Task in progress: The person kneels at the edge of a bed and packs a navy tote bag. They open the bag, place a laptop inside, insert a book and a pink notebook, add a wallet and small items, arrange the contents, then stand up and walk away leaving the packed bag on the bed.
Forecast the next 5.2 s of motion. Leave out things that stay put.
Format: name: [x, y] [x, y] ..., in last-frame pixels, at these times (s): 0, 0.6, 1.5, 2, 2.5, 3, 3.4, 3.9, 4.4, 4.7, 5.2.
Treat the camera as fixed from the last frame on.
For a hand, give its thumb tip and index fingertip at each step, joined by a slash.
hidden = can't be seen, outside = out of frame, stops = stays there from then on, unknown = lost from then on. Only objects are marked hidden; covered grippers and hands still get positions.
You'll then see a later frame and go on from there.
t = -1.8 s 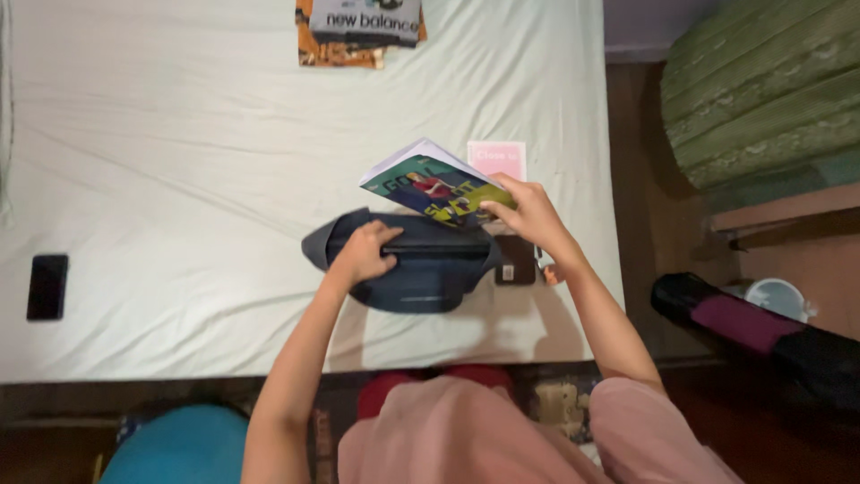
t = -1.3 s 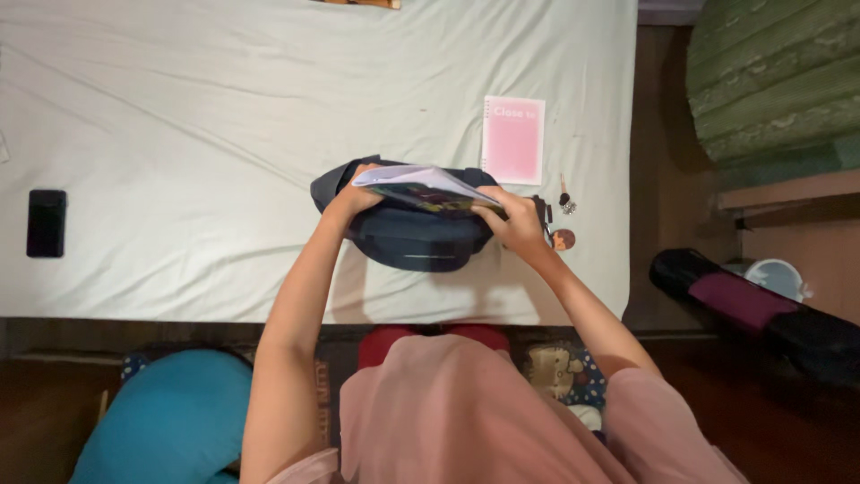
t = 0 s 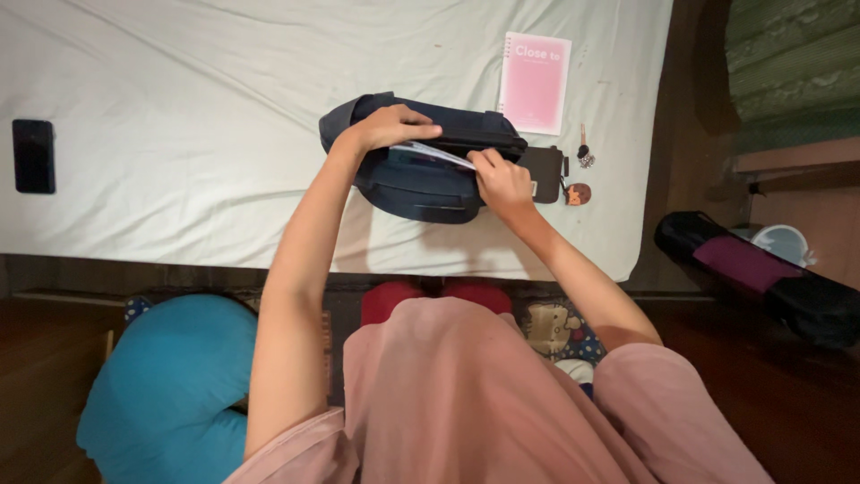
book with soccer player cover: [433, 155] [443, 151] [432, 162] [413, 172] [414, 176] [411, 174] [421, 167] [435, 168] [435, 168] [435, 168] hidden
left hand: [437, 134]/[427, 125] [426, 131]/[450, 114] [414, 144]/[443, 123] [392, 165]/[390, 167] [390, 169]/[389, 174] [384, 168]/[384, 175] [409, 164]/[404, 162] [439, 162]/[443, 130] [436, 161]/[439, 129] stops
right hand: [479, 164]/[471, 156] [462, 171]/[455, 160] [476, 216]/[477, 197] [478, 220]/[473, 199] [479, 223]/[470, 203] [476, 221]/[468, 206] [479, 223]/[474, 206] [476, 228]/[472, 206] [467, 221]/[473, 192] [480, 192]/[481, 179] [547, 81]/[542, 81]

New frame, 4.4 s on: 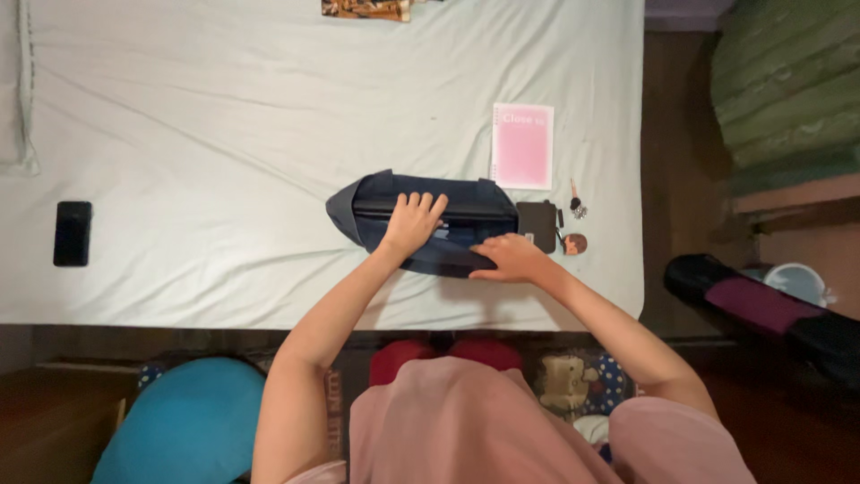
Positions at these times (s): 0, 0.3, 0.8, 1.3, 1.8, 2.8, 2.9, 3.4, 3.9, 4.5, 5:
navy tote bag: [426, 223] [424, 221] [425, 219] [420, 211] [415, 205] [413, 206] [413, 206] [414, 207] [416, 212] [419, 227] [415, 228]
pink spiral notebook: [523, 147] [523, 147] [523, 147] [516, 137] [509, 139] [506, 145] [506, 143] [515, 114] [486, 108] [456, 169] [471, 210]
left hand: [441, 223]/[442, 195] [440, 221]/[441, 194] [438, 221]/[439, 194] [430, 217]/[434, 189] [424, 216]/[426, 188] [420, 221]/[423, 192] [420, 220]/[424, 191] [424, 217]/[426, 189] [427, 216]/[431, 188] [433, 189]/[434, 167] [414, 150]/[443, 180]
right hand: [473, 278]/[476, 250] [482, 251]/[483, 238] [537, 148]/[532, 149] [555, 129]/[550, 126] [530, 137]/[545, 130] [513, 143]/[525, 138] [512, 139]/[525, 132] [525, 118]/[534, 101] [504, 117]/[508, 92] [485, 178]/[479, 148] [494, 207]/[472, 189]

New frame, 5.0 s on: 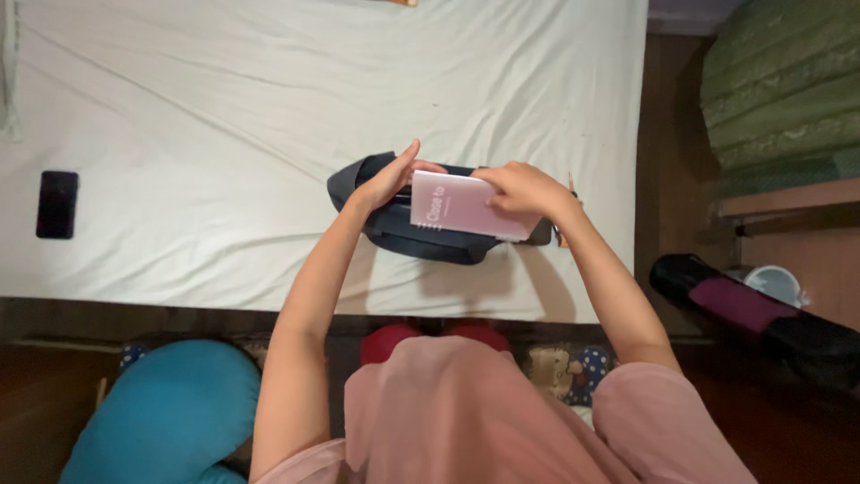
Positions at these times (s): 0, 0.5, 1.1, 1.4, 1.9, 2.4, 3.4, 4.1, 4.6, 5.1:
navy tote bag: [414, 222] [422, 223] [425, 222] [422, 222] [426, 213] [425, 220] [430, 210] stops
pink spiral notebook: [470, 206] [483, 201] [484, 192] [485, 186] [476, 211] [458, 198] [430, 223] [416, 227] [407, 229] [406, 221]
left hand: [416, 143]/[443, 175] [443, 203]/[445, 190] [442, 199]/[443, 191] [441, 195]/[444, 188] [431, 214]/[434, 207] [413, 207]/[416, 198] [396, 217]/[400, 213] [386, 215]/[384, 218] [417, 228]/[412, 229] [415, 225]/[412, 228]
right hand: [494, 204]/[473, 185] [484, 188]/[472, 180] [485, 247]/[471, 221] [484, 263]/[471, 231] [489, 262]/[471, 248] [488, 266]/[473, 252] [482, 272]/[470, 258] [473, 277]/[462, 262] stops

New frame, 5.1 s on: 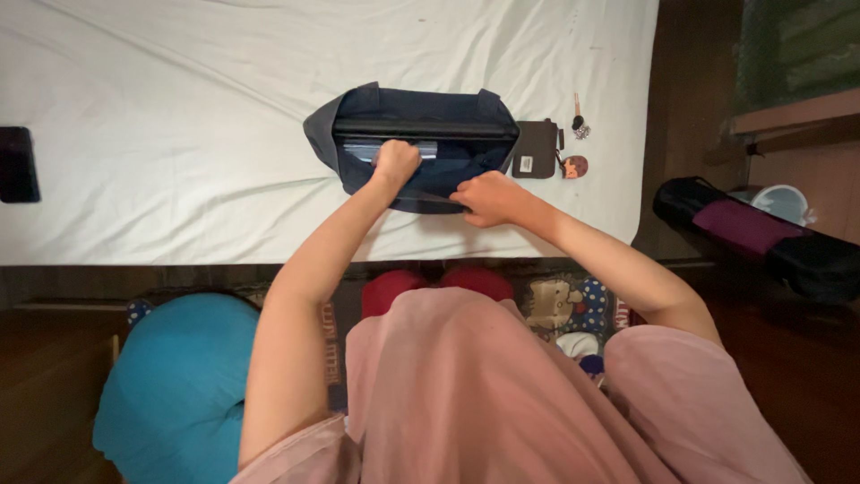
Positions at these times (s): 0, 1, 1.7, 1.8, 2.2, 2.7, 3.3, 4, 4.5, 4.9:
pink spiral notebook: [395, 157] [425, 147] stops
dark brown zip wallet: [535, 149] [535, 149] [535, 149] [535, 149] [539, 145] [541, 139] [569, 59] [533, 47] [496, 107] [470, 127]
left hand: [404, 161]/[402, 165] [417, 144]/[410, 108] [408, 147]/[403, 118] [408, 145]/[404, 117] stops
right hand: [468, 217]/[460, 203] [460, 215]/[461, 198] [582, 121]/[572, 130] [555, 141]/[562, 150] [541, 160]/[541, 167] [539, 142]/[534, 146] [572, 90]/[558, 86] [561, 57]/[528, 56] [515, 87]/[493, 86] [490, 99]/[471, 102]

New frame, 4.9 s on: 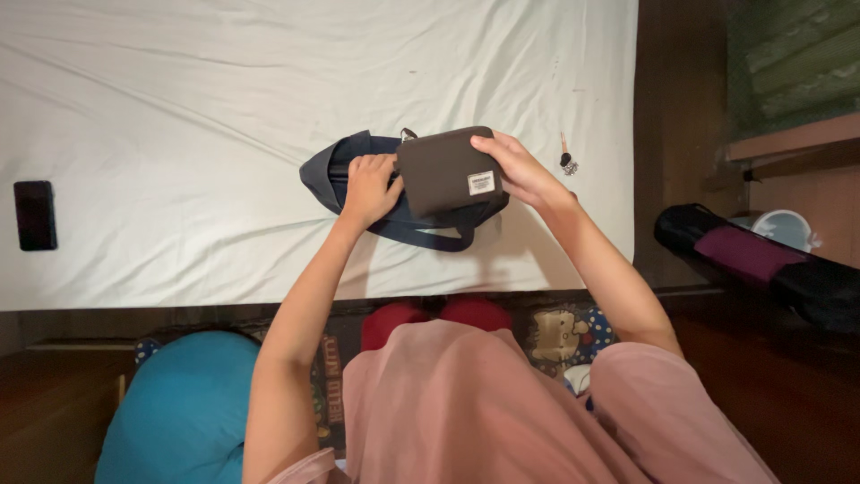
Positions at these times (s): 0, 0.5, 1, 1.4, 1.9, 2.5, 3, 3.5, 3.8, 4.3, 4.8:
dark brown zip wallet: [449, 172] [435, 181] [425, 168] [427, 163] [431, 185] [428, 171] [420, 202] [409, 219] [415, 217] hidden hidden
left hand: [400, 177]/[399, 158] [403, 149]/[408, 156] [410, 162]/[407, 159] [413, 161]/[410, 151] [421, 186]/[420, 169] [418, 177]/[416, 160] [400, 202]/[401, 189] [389, 215]/[390, 207] [399, 213]/[400, 200] [435, 220]/[430, 209] [427, 213]/[429, 208]
right hand: [477, 139]/[460, 142] [442, 152]/[435, 153] [466, 164]/[454, 168] [456, 223]/[441, 219] [460, 228]/[439, 224] [437, 222]/[428, 210] [440, 227]/[431, 199] [439, 233]/[428, 196] stops

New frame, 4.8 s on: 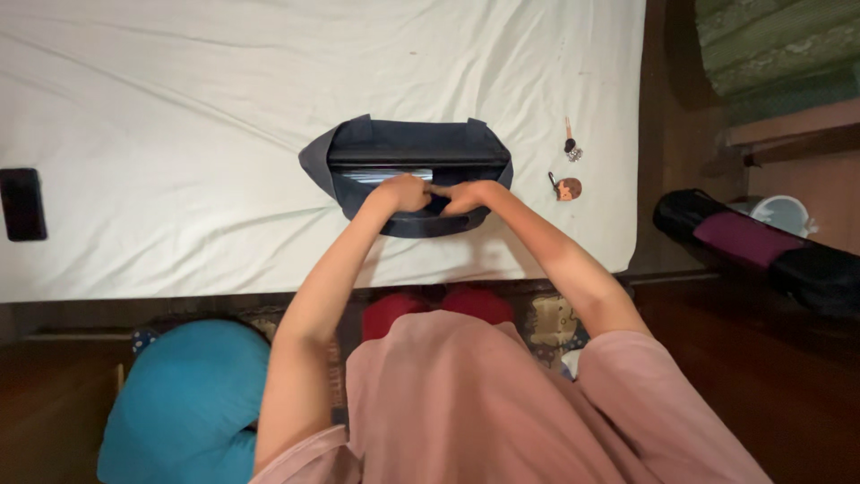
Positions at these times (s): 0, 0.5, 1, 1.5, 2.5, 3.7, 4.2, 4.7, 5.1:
navy tote bag: [410, 175] [408, 173] [407, 172] [410, 163] [413, 149] [412, 156] [410, 166] stops
small orange-brown cartoon case: [568, 188] [568, 188] [568, 188] [568, 188] [559, 172] [532, 86] [465, 103] [438, 120] [427, 131]
left hand: [425, 199]/[427, 193] [440, 174]/[431, 132] [435, 178]/[428, 135] [432, 171]/[427, 131] [428, 162]/[424, 125] [429, 165]/[429, 128] [432, 167]/[430, 131] [408, 131]/[415, 130] [424, 126]/[420, 134]
right hand: [443, 221]/[426, 187] [445, 215]/[436, 190] [525, 133]/[520, 114] [582, 150]/[582, 139] [554, 161]/[565, 150] [515, 94]/[525, 79] [466, 102]/[461, 87] [448, 130]/[437, 117] [438, 145]/[441, 131]

